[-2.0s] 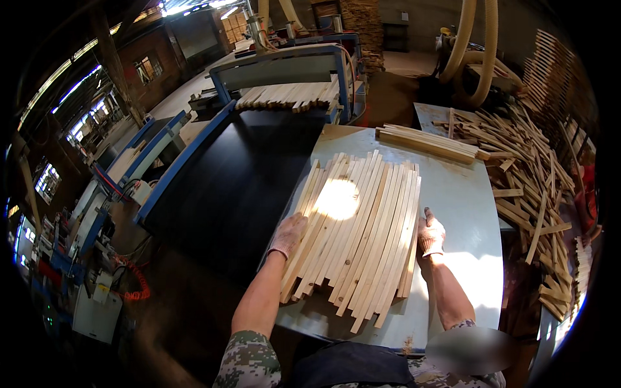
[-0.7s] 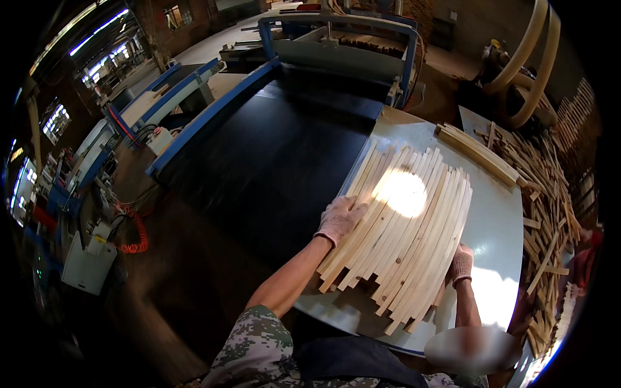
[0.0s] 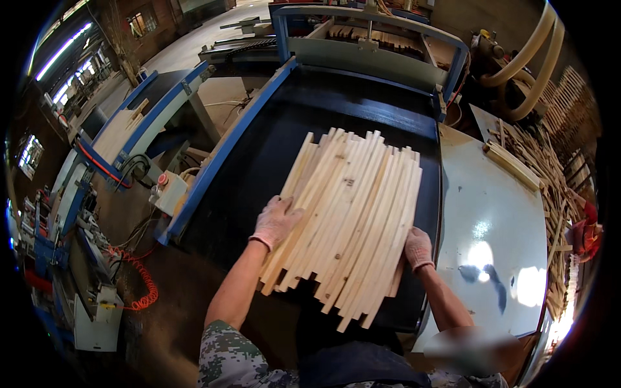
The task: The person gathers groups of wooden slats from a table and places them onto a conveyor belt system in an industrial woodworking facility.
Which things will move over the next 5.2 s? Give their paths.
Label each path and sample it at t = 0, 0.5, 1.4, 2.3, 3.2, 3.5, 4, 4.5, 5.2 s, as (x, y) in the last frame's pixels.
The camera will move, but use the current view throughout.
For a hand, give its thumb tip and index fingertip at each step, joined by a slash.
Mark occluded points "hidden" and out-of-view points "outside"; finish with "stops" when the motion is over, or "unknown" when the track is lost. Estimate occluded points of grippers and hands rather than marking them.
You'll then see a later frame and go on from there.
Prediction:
bunch of pale wooden slats: (344, 223) (250, 179) (248, 169) (339, 204) (348, 203) (353, 202) (374, 206) hidden hidden
left hand: (294, 201)/(283, 190) (221, 173)/(208, 170) (209, 179)/(213, 168) (302, 196)/(299, 182) (294, 199)/(281, 200) (301, 198)/(294, 198) (377, 252)/(382, 249) (427, 358)/(427, 358) (450, 373)/(446, 371)
right hand: (400, 219)/(397, 223) (303, 193)/(304, 199) (265, 203)/(284, 203) (360, 233)/(377, 236) (377, 215)/(389, 218) (379, 208)/(389, 210) (354, 279)/(370, 266) (392, 379)/(397, 370) outside

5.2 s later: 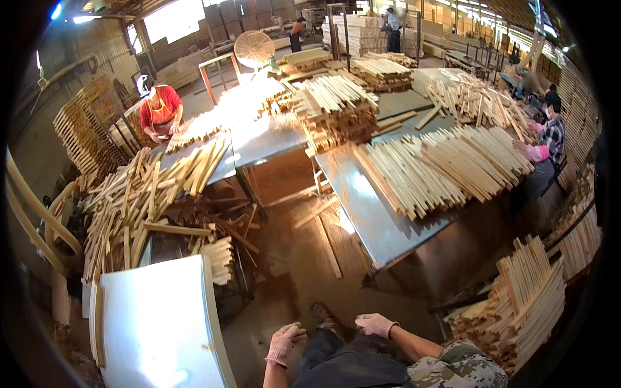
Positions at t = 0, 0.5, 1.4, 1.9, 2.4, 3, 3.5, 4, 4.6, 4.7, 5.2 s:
large stack of wooden slats: hidden hidden (240, 106) (240, 106) (240, 106) (235, 108) (237, 109) (239, 117) (236, 118) (237, 121) (235, 111)
left hand: (295, 327)/(299, 324) (288, 248)/(290, 248) (254, 178)/(257, 184) (243, 154)/(245, 160) (229, 140)/(227, 142) (221, 140)/(212, 143) (221, 137)/(212, 139) (233, 151)/(231, 144) (218, 148)/(214, 145) (219, 142)/(212, 140) (221, 139)/(216, 139)
right hand: (358, 319)/(357, 323) (359, 283)/(363, 285) (282, 184)/(284, 189) (268, 156)/(273, 160) (257, 120)/(262, 113) (256, 119)/(260, 114) (253, 130)/(261, 133) (258, 133)/(264, 134) (258, 132)/(264, 133) (262, 135)/(267, 137) (256, 129)/(261, 131)

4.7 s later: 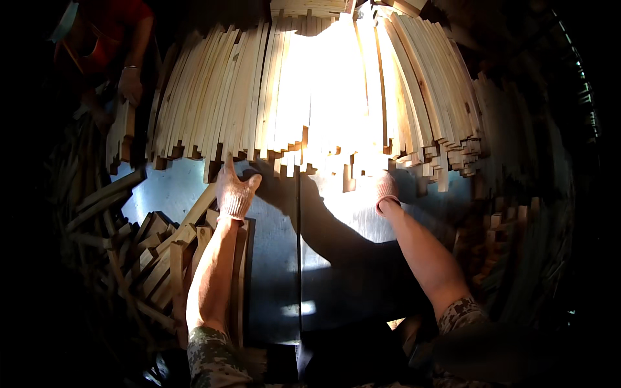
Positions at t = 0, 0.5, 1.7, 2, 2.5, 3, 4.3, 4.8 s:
large stack of wooden slats: (315, 102) (326, 101) (324, 133) (327, 155) (321, 211) (309, 200) (322, 226) (339, 302)
wide brown wooden slat: hidden hidden (363, 109) (363, 125) (354, 175) (360, 170) (362, 189) (363, 275)
left hand: (254, 178)/(233, 158) (258, 163)/(245, 145) (263, 173)/(247, 175) (262, 194)/(245, 199) (266, 252)/(243, 242) (234, 300)/(229, 287) (260, 220)/(243, 209) (272, 318)/(265, 310)
right hand: (364, 179)/(370, 181) (362, 176)/(368, 176) (374, 169)/(374, 167) (372, 187)/(372, 185) (368, 248)/(365, 248) (372, 239)/(373, 230) (373, 227)/(372, 220) (378, 315)/(380, 300)

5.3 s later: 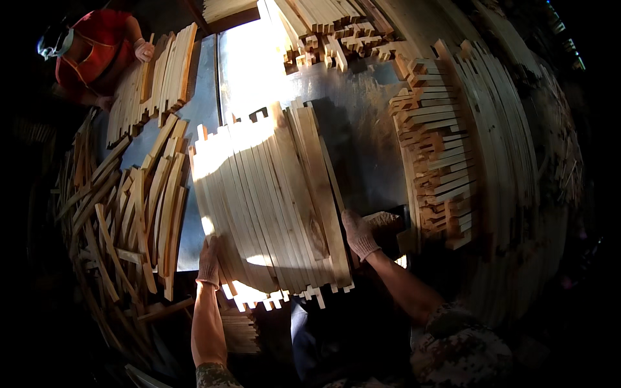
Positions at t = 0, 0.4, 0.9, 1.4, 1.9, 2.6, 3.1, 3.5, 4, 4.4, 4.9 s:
large stack of wooden slats: (272, 206) (273, 211) (293, 240) (295, 234) (298, 238) (301, 232) (302, 238) (253, 284) outside outside outside
wide brown wooden slat: (303, 184) (306, 184) (329, 212) (330, 208) (333, 207) (342, 198) (344, 196) (281, 218) outside outside outside
left hand: (212, 235)/(221, 234) (226, 244)/(224, 243) (244, 277)/(254, 279) (240, 272)/(250, 265) (250, 282)/(259, 273) (253, 280)/(263, 269) (262, 293)/(267, 285) (249, 352)/(252, 348) outside outside outside
right hand: (342, 213)/(339, 213) (348, 211)/(345, 205) (364, 239)/(360, 232) (366, 227)/(354, 228) (374, 221)/(360, 222) (384, 206)/(370, 216) (393, 207)/(380, 213) (344, 203)/(332, 213) (212, 359)/(214, 362) outside outside

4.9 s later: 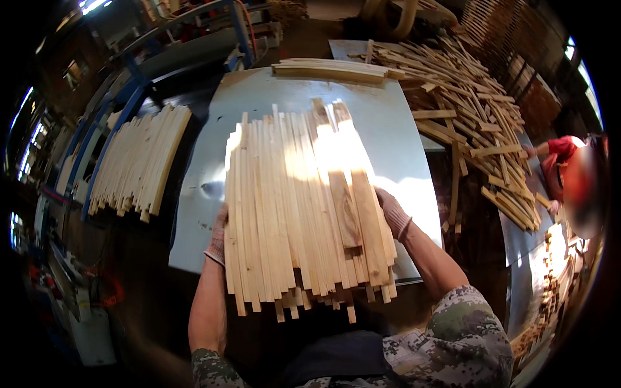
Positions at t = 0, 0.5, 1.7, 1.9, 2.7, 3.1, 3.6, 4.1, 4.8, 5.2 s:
large stack of wooden slats: (306, 209) (282, 164) (272, 160) stops
small bunch of wooden slats: hidden hidden hidden hidden hidden hidden (214, 165) (226, 165) (215, 164) (202, 169)
wide brown wooden slat: (337, 179) (313, 136) (322, 126) (318, 127) (309, 115) (243, 127) hidden hidden (207, 153) (207, 153)
left hand: (225, 203)/(249, 200) (215, 149)/(233, 162) (227, 178)/(229, 163) (228, 179)/(231, 167) (231, 179)/(228, 170) (209, 167)/(210, 154) (213, 166)/(213, 149) (228, 175)/(221, 153) (209, 170)/(206, 151) (194, 176)/(188, 164)
right hand: (370, 185)/(356, 192) (347, 146)/(334, 147) (345, 155)/(358, 148) (344, 153)/(354, 141) (322, 144)/(333, 130) (243, 149)/(261, 139) (202, 217)/(224, 198) (230, 239)/(259, 224) (205, 176)/(230, 159) (191, 187)/(211, 165)

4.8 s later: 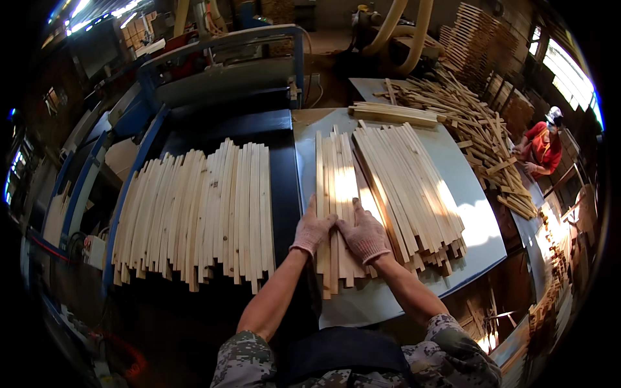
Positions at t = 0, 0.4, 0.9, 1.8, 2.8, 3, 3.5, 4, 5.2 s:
small bunch of wooden slats: (337, 209) (307, 215) (289, 214) (287, 214) stops
wide brown wooden slat: (365, 189) (365, 189) (365, 189) (325, 200) (329, 188) stops
left hand: (334, 216)/(311, 195) (302, 225)/(277, 211) (296, 230)/(285, 214) (304, 240)/(291, 218) (174, 252)/(171, 240) (124, 255)/(110, 250) (94, 258)/(83, 250) (107, 245)/(100, 237) (320, 212)/(317, 207)
right hand: (339, 222)/(359, 201) (307, 237)/(325, 210) (299, 224)/(315, 211) (332, 232)/(337, 213) (323, 221)/(329, 200) (314, 215)/(318, 198) (308, 207)/(313, 195) (302, 209)/(307, 201) (463, 222)/(462, 211)

